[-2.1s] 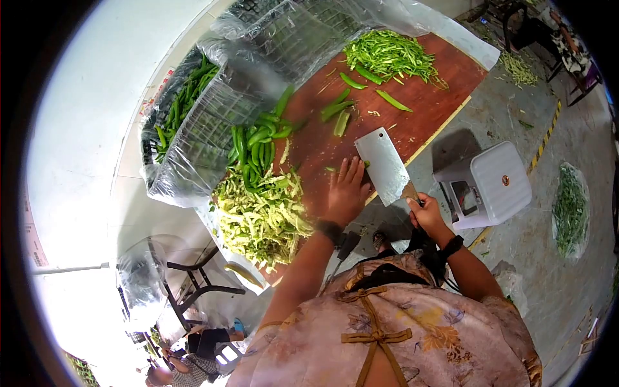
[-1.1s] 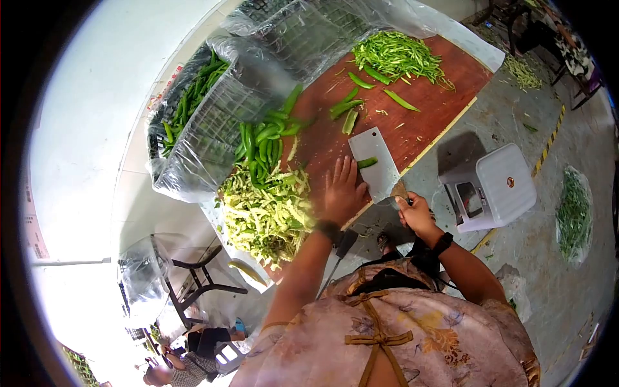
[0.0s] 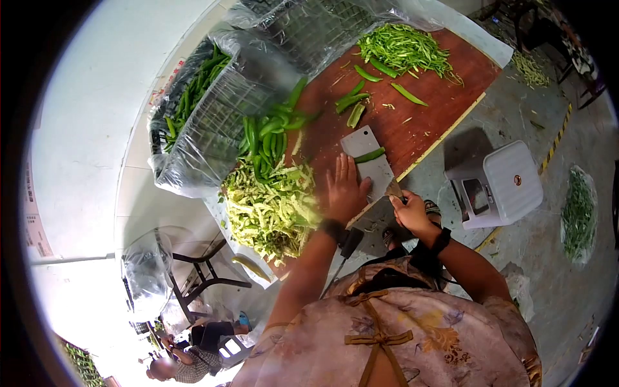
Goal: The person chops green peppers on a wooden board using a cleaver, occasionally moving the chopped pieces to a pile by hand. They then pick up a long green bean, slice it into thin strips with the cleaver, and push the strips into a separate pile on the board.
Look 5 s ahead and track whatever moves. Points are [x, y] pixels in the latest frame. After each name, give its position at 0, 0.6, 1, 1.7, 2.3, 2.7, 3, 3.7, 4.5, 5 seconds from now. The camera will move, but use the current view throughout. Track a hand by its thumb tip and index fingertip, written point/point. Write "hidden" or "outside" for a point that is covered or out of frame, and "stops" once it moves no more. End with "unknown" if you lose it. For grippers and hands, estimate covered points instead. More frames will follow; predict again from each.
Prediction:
steel cleaver: [370, 165] [366, 162] [369, 148] [391, 160] [380, 175] [368, 169] [364, 165] [328, 152] [373, 157] [394, 166]
green pepper: [366, 158] [366, 153] [336, 158] [336, 166] [336, 167] [334, 168] [333, 171] [336, 170] [356, 172] [356, 165]
left hand: [366, 178]/[350, 156] [368, 173]/[355, 159] [335, 171]/[333, 167] [351, 191]/[347, 181] [355, 195]/[349, 185] [355, 193]/[349, 181] [355, 194]/[348, 181] [349, 191]/[345, 181] [362, 190]/[355, 187] [372, 191]/[367, 185]
right hand: [391, 194]/[391, 195] [385, 188]/[386, 193] [397, 180]/[397, 178] [441, 186]/[428, 165] [428, 205]/[413, 186] [413, 200]/[397, 182] [408, 195]/[393, 176] [378, 174]/[359, 158] [422, 182]/[407, 164] [443, 193]/[427, 175]

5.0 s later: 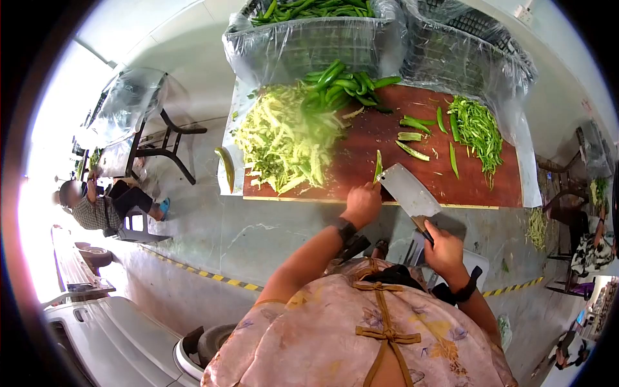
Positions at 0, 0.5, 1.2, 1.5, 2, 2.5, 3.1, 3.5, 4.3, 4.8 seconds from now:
steel cleaver: [411, 193] [395, 173] [429, 196] [435, 205] [433, 194] [395, 176] [400, 179] [394, 176] [369, 149] [403, 151]
green pepper: [378, 167] [371, 171] [369, 159] [433, 141] [444, 139] stops
green pepper half: [413, 152] [413, 152] [413, 152] [413, 152] [377, 147] [354, 151] [357, 154] [352, 152] [348, 160] [358, 160]
left hand: [376, 195]/[376, 187] [378, 194]/[376, 190] [374, 176]/[370, 173] [425, 151]/[421, 142] [371, 161]/[373, 158] [351, 176]/[356, 166] [360, 181]/[366, 172] [361, 179]/[367, 170] [361, 178]/[366, 172] [352, 165]/[358, 156]
right hand: [425, 240]/[426, 219] [410, 216]/[410, 197] [438, 243]/[442, 224] [440, 251]/[445, 234] [439, 241]/[443, 223] [414, 219]/[413, 200] [416, 220]/[414, 201] [412, 216]/[410, 198] [385, 186]/[383, 167] [417, 194]/[418, 174]

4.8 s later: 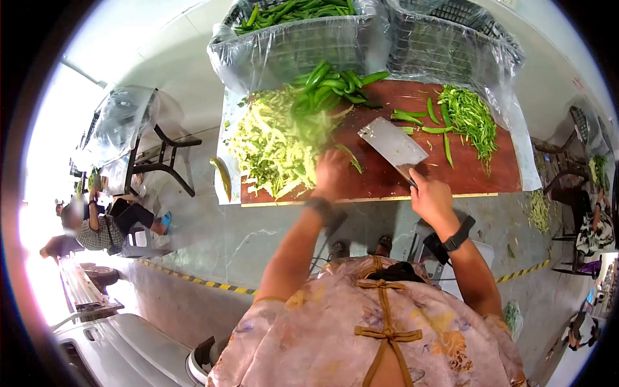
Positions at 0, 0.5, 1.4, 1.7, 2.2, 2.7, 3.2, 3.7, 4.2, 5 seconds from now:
steel cleaver: [395, 145] [402, 169] [389, 174] [372, 148] [425, 182] [442, 196] [450, 195] [449, 193] [450, 193] [430, 186]
green pepper half: [351, 159] [359, 159] [356, 157] [357, 166] [361, 166] [407, 118] hidden hidden hidden hidden
bunch of green pepper strips: [408, 116] [408, 116] [408, 116] [408, 116] [408, 116] [408, 116] [416, 119] [432, 119] stops
green pepper: hidden hidden hidden hidden hidden hidden hidden hidden [360, 92] [365, 160]
left hand: [346, 164]/[351, 154] [362, 177]/[356, 172] [359, 186]/[360, 179] [358, 185]/[359, 181] [359, 169]/[359, 159] [413, 136]/[414, 125] [403, 118]/[405, 109] [411, 113]/[411, 105] [361, 100]/[361, 99] [355, 159]/[363, 148]
right hand: [413, 187]/[412, 167] [420, 213]/[420, 194] [408, 218]/[407, 199] [389, 186]/[388, 168] [438, 225]/[440, 207] [451, 240]/[454, 223] [463, 237]/[464, 222] [462, 236]/[465, 218] [462, 233]/[468, 215] [440, 215]/[432, 219]

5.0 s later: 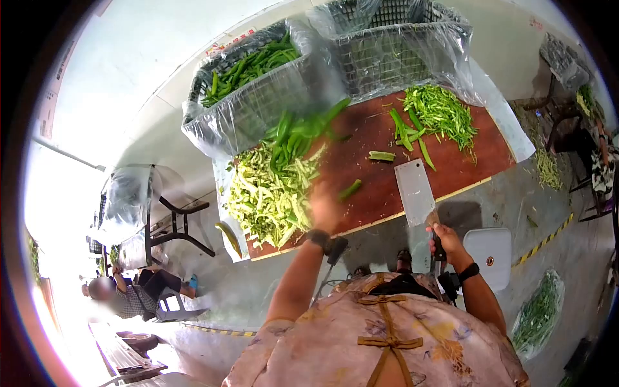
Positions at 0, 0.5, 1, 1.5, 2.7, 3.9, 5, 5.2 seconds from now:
steel cleaver: [417, 195] [400, 206] [395, 209] [394, 206] [387, 212] [373, 211] [376, 183] [370, 207]
green pepper: [346, 193] [359, 195] [359, 195] [359, 196] [358, 198] [358, 197] [337, 183] [337, 191]
left hand: [337, 194]/[341, 181] [362, 204]/[368, 192] [362, 214]/[367, 194] [362, 214]/[367, 194] [355, 212]/[355, 190] [351, 213]/[346, 193] [331, 195]/[330, 189] [333, 204]/[332, 199]
right hand: [434, 221]/[428, 227] [416, 235]/[412, 243] [413, 236]/[409, 245] [414, 233]/[412, 241] [404, 238]/[403, 248] [385, 239]/[384, 248] [390, 222]/[390, 223] [406, 250]/[405, 238]

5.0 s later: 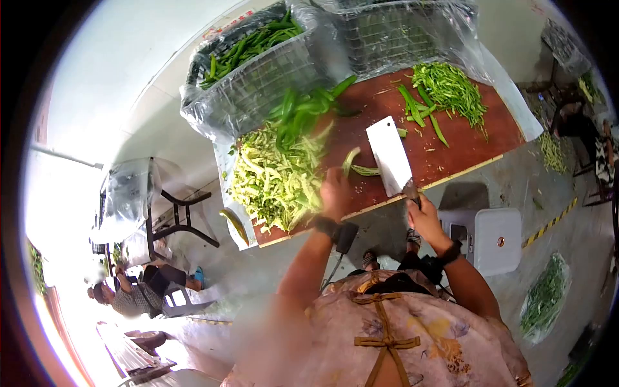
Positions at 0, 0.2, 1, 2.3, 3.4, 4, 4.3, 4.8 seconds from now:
steel cleaver: [391, 159] [385, 184] [386, 202] [368, 192] [369, 190] [407, 195] [424, 196] [424, 191]
green pepper: [349, 161] [349, 168] [352, 175] [342, 173] [344, 181] [354, 178] [377, 140] [398, 140]
green pepper half: [366, 171] [372, 171] [357, 149] stops
left hand: [343, 173]/[342, 167] [345, 182]/[344, 178] [352, 203]/[351, 196] [353, 205]/[350, 198] [354, 205]/[352, 196] [351, 187]/[349, 184] [371, 153]/[370, 148] [358, 166]/[355, 155]
right hand: [407, 199]/[406, 201] [425, 228]/[423, 216] [409, 248]/[404, 224] [390, 236]/[382, 214] [394, 235]/[384, 213] [427, 242]/[424, 221] [442, 244]/[440, 223] [443, 239]/[440, 219]

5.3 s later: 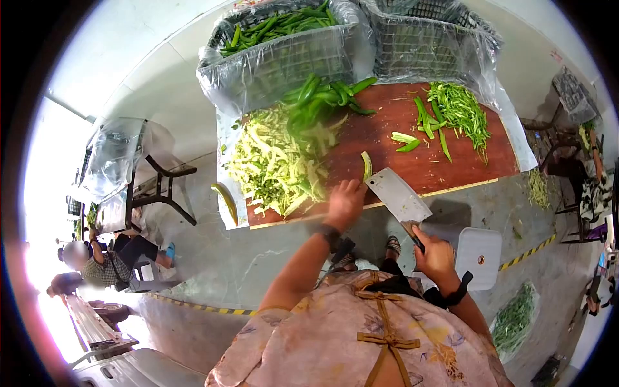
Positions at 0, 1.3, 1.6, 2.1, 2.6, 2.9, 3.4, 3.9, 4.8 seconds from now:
steel cleaver: [400, 197] [385, 181] [371, 167] [384, 158] [389, 171] [385, 171] [404, 196] [390, 189] [367, 159]
green pepper half: [368, 166] [357, 165] [357, 176] [360, 176] [360, 176] [360, 176] [355, 163] [353, 166] [354, 170]
pale pepper pith scrap: hidden hidden [343, 151] [353, 139] [353, 158] [279, 119] hidden hidden hidden
left hand: [361, 192]/[363, 186] [361, 196]/[363, 189] [362, 195]/[364, 190] [354, 183]/[355, 175] [352, 163]/[351, 151] [303, 137]/[303, 122] [351, 183]/[349, 178] [360, 191]/[359, 182] [361, 191]/[361, 178]
right hand: [416, 246]/[415, 224] [400, 227]/[396, 204] [388, 207]/[382, 186] [404, 205]/[399, 183] [411, 220]/[405, 200] [411, 222]/[405, 200] [420, 243]/[419, 221] [408, 236]/[406, 215] [384, 200]/[379, 181]

